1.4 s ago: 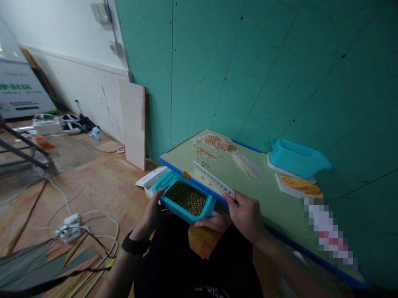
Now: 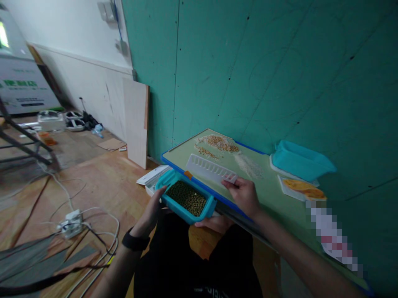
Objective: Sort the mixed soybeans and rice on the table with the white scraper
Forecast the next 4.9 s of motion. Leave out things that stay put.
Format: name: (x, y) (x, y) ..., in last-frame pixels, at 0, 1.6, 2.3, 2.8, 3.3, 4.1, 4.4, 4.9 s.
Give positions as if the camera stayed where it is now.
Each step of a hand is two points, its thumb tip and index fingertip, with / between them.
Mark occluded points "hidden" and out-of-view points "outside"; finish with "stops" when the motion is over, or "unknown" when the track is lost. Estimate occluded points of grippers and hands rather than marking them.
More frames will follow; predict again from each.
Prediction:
white slotted scraper: (211, 171) (207, 160) (237, 149) (234, 156) (236, 157) (230, 158) (229, 159) (227, 161)
right hand: (222, 179)/(219, 179) (214, 168)/(216, 167) (241, 159)/(241, 159) (240, 165)/(240, 163) (239, 164)/(242, 164) (236, 167)/(239, 166) (234, 168)/(238, 166) (233, 169)/(236, 167)

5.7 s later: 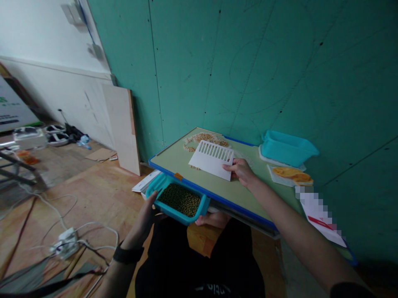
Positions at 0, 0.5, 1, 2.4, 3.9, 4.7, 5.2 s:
white slotted scraper: (211, 160) (210, 160) (206, 162) (205, 154) (193, 168) (175, 168) (193, 164)
right hand: (220, 167)/(223, 165) (218, 168)/(221, 167) (214, 172)/(217, 170) (210, 162)/(212, 160) (204, 177)/(202, 180) (184, 185)/(182, 178) (201, 179)/(198, 180)

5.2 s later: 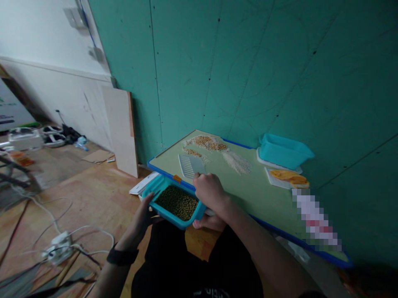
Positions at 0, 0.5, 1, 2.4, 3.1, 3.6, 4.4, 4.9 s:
white slotted scraper: (192, 166) (202, 158) (200, 151) (238, 154) (235, 163) (206, 139) (195, 143) (197, 148)
right hand: (199, 181)/(197, 182) (211, 174)/(208, 173) (198, 163)/(195, 165) (242, 164)/(239, 164) (237, 173)/(237, 171) (212, 147)/(213, 146) (200, 147)/(202, 144) (204, 153)/(206, 149)

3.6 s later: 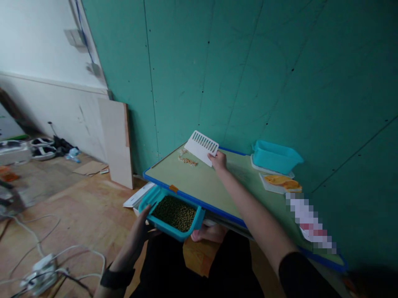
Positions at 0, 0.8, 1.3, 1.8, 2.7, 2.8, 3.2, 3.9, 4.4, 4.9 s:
white slotted scraper: (201, 147) (191, 152) (193, 156) (193, 158) (184, 161) (183, 162) (182, 164) (183, 166) (195, 167) (219, 174)
small heap of soybeans and rice: (189, 161) (189, 163) (190, 167) (189, 170) (186, 171) (185, 171) (185, 173) (186, 177) (186, 177) (187, 171)
right hand: (207, 155)/(208, 154) (196, 155)/(198, 152) (200, 161)/(201, 157) (199, 162)/(202, 161) (192, 166)/(193, 165) (192, 166)/(193, 166) (191, 168)/(192, 167) (191, 170)/(194, 168) (203, 172)/(206, 172) (228, 182)/(228, 182)

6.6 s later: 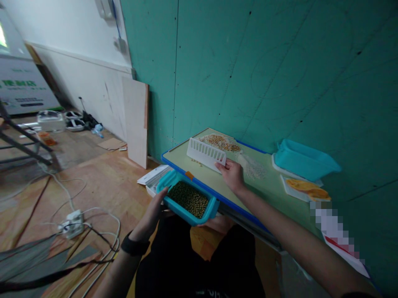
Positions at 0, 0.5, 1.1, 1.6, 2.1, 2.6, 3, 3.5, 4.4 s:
white slotted scraper: (206, 155) (209, 155) (207, 157) (206, 158) (220, 170) (210, 177) (208, 162) (223, 152) (216, 154)
small heap of soybeans and rice: (197, 162) (197, 163) (197, 163) (197, 166) (205, 162) stops
right hand: (214, 163)/(213, 163) (216, 163)/(216, 163) (214, 163)/(215, 164) (215, 166)/(215, 165) (229, 179)/(229, 177) (221, 184)/(220, 184) (217, 169)/(217, 168) (229, 159)/(231, 159) (222, 160)/(224, 158)

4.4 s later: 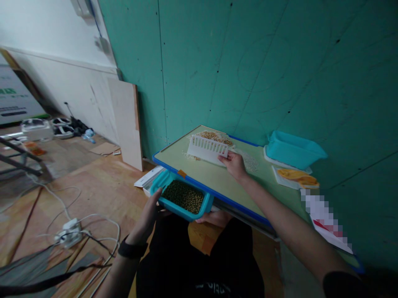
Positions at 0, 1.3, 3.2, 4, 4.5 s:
white slotted scraper: (208, 151) (204, 152) (205, 145) (200, 148) (196, 149)
right hand: (214, 155)/(216, 154) (211, 159)/(214, 155) (211, 153)/(212, 152) (207, 155)/(207, 153) (202, 157)/(205, 155)

